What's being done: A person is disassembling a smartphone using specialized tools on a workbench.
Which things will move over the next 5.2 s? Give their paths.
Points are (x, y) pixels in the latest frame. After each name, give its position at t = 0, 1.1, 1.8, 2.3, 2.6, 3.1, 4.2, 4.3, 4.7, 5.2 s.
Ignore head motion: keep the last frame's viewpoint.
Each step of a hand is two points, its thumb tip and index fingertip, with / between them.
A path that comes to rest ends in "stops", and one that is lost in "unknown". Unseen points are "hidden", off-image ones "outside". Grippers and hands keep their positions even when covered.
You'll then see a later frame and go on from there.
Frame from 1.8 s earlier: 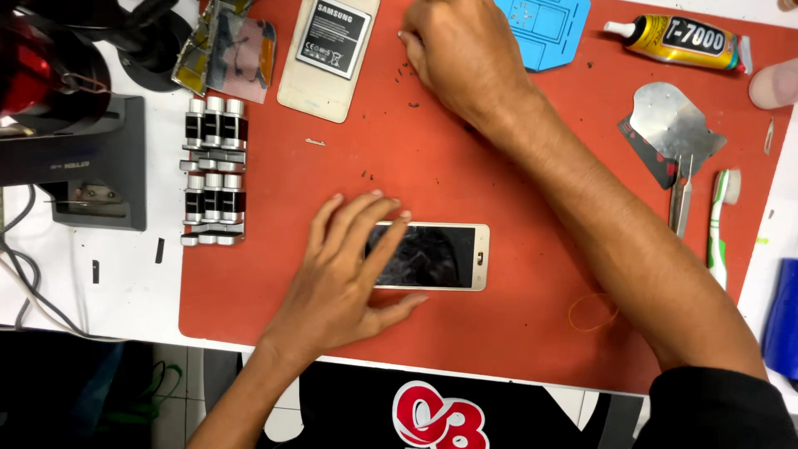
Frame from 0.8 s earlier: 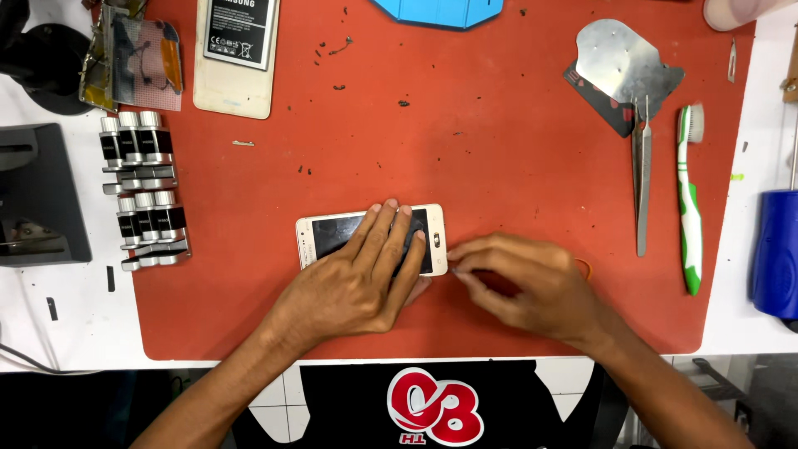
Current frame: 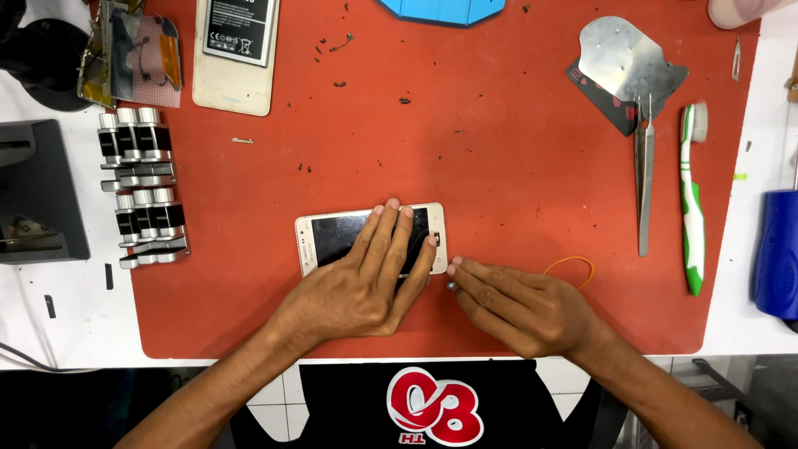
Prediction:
small oval home button: (451, 286) (452, 283) (455, 282) (470, 239) (458, 238) (449, 241) stops
left hand: (410, 271)/(433, 239) (425, 274)/(438, 239) (428, 277)/(432, 234) (429, 273)/(427, 228) (432, 271)/(437, 231) (420, 266)/(444, 245) (417, 264)/(444, 254) stops
right hand: (469, 292)/(460, 288) (471, 289)/(461, 287) (466, 289)/(462, 289) (478, 247)/(479, 232) (467, 241)/(458, 230) (455, 244)/(450, 236) (454, 251)/(456, 233) (452, 249)/(448, 236) (452, 251)/(449, 237) (452, 258)/(447, 231)

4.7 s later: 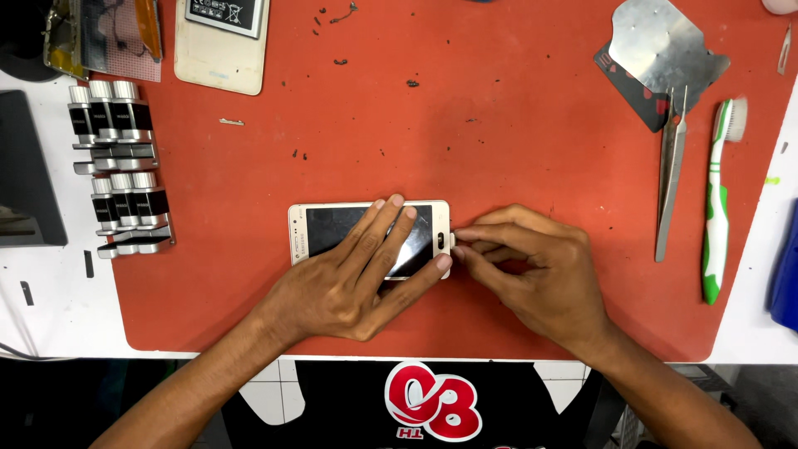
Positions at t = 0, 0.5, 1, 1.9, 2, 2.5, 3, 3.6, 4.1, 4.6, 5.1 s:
metal tweezers: (671, 175) (671, 175) (671, 175) (671, 175) (671, 175) (671, 175) (543, 218) (544, 226) stops
left hand: (422, 269)/(449, 257) (419, 266)/(446, 256) (417, 265)/(446, 256) (414, 267)/(445, 254) (415, 264)/(447, 254) (419, 258)/(444, 251) (428, 264)/(442, 233) (437, 266)/(436, 221) (436, 263)/(442, 228) (437, 256)/(442, 227) (433, 252)/(443, 229)
right hand: (458, 251)/(456, 236) (457, 257)/(454, 230) (460, 251)/(454, 230) (473, 294)/(447, 223) (480, 287)/(452, 224) (668, 166)/(698, 147) (580, 211)/(555, 193) (506, 228)/(493, 224) (498, 228)/(488, 227) (492, 223)/(492, 229) (488, 224)/(486, 229)

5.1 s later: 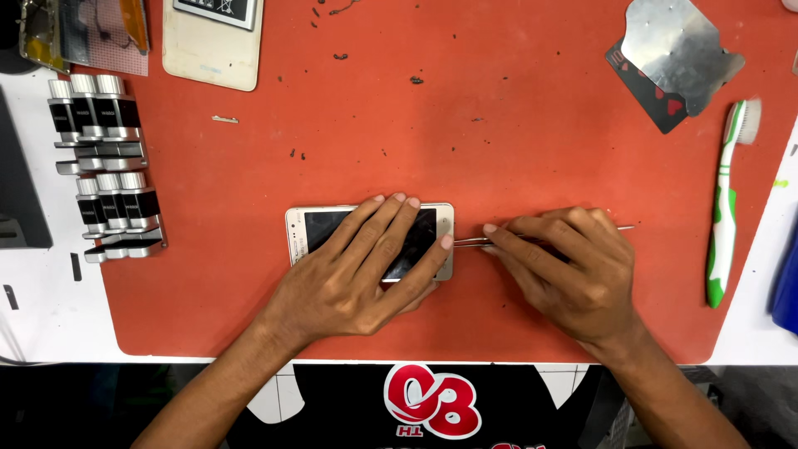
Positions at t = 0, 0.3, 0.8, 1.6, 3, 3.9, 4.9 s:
metal tweezers: (544, 236) (540, 238) (536, 239) (527, 245) stops
left hand: (437, 261)/(449, 240) (437, 262)/(446, 238) (438, 269)/(439, 237) (437, 269)/(434, 236) (438, 271)/(426, 244) stops
right hand: (492, 231)/(491, 236) (492, 235)/(491, 236) (495, 236)/(497, 240) (487, 248)/(490, 248) (485, 240)/(490, 241) (497, 239)/(502, 238) (489, 243)/(492, 245)

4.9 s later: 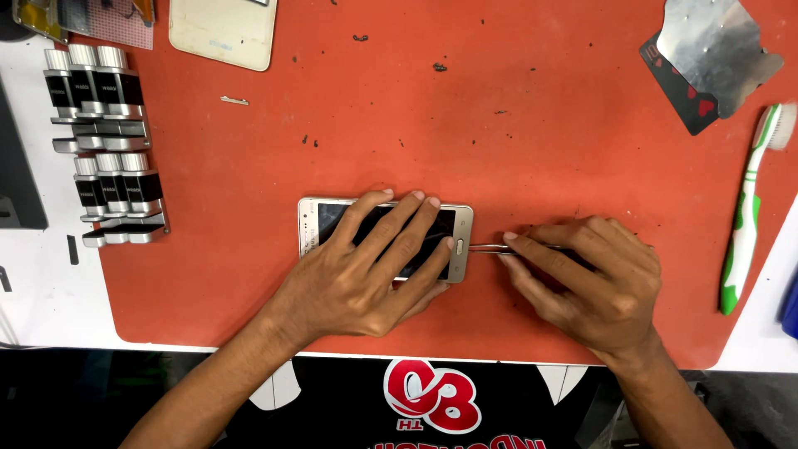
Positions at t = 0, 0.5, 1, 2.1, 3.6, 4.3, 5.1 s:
metal tweezers: (559, 251) (558, 249) (557, 248) (557, 256) (548, 262) (539, 261) (539, 263)
right hand: (507, 242)/(511, 244) (501, 245)/(509, 250) (501, 246)/(508, 250) (505, 253)/(511, 254) (515, 257)/(526, 254) (504, 254)/(518, 253) (510, 259)/(524, 254)

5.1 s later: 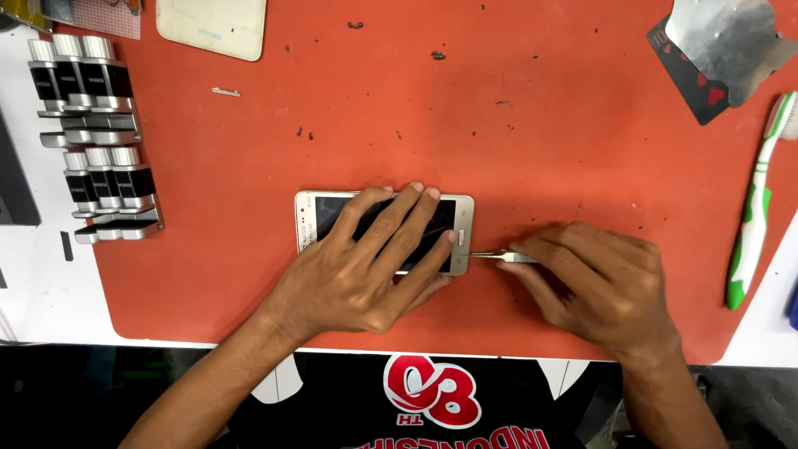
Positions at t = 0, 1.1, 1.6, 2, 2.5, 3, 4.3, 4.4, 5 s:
gold Samsung smartphone: (384, 233) (384, 233) (384, 233) (384, 233) (384, 234) (383, 234) (366, 252) (439, 248) (515, 268)
metal tweezers: (541, 258) (538, 252) (540, 251) (538, 250) (535, 252) (547, 248) (595, 225) (595, 225) hidden
left hand: (458, 268)/(451, 236) (459, 268)/(449, 232) (458, 270)/(450, 233) (460, 271)/(451, 231) (459, 272)/(451, 232) (459, 269)/(449, 234) (399, 251)/(458, 224) (447, 260)/(462, 237) (491, 332)/(553, 238)
right hand: (512, 254)/(526, 248) (509, 245)/(524, 245) (510, 245)/(523, 244) (503, 243)/(521, 243) (500, 247)/(520, 243) (512, 240)/(527, 240) (469, 301)/(491, 195) (466, 301)/(486, 228) (547, 268)/(565, 230)

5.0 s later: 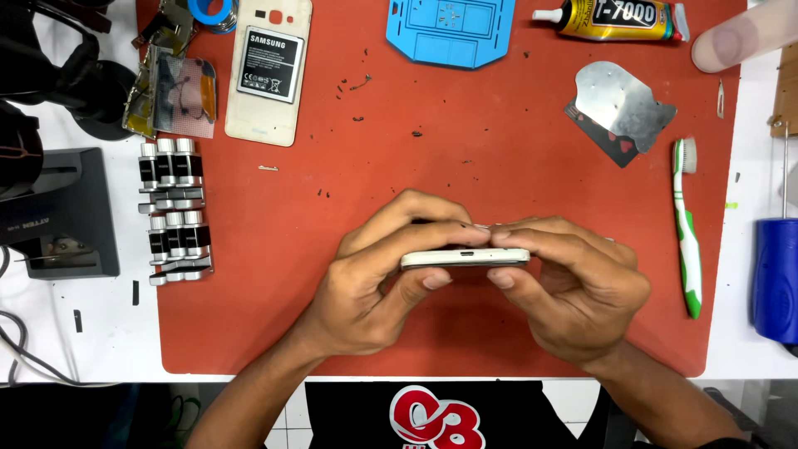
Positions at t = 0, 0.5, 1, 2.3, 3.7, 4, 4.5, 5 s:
gold Samsung smartphone: (465, 258) (465, 239) (461, 224) (461, 230) (465, 229) (462, 241) (473, 231) (481, 234)
left hand: (437, 276)/(479, 231) (452, 241)/(472, 223) (455, 222)/(466, 205) (443, 232)/(435, 212) (446, 218)/(446, 197) (462, 237)/(464, 209) (461, 234)/(456, 217) (466, 238)/(456, 223)
right hand: (496, 266)/(505, 239) (495, 246)/(501, 230) (484, 228)/(491, 202) (470, 239)/(487, 209) (499, 212)/(507, 200) (476, 228)/(476, 216) (508, 214)/(511, 204) (492, 220)/(509, 197)

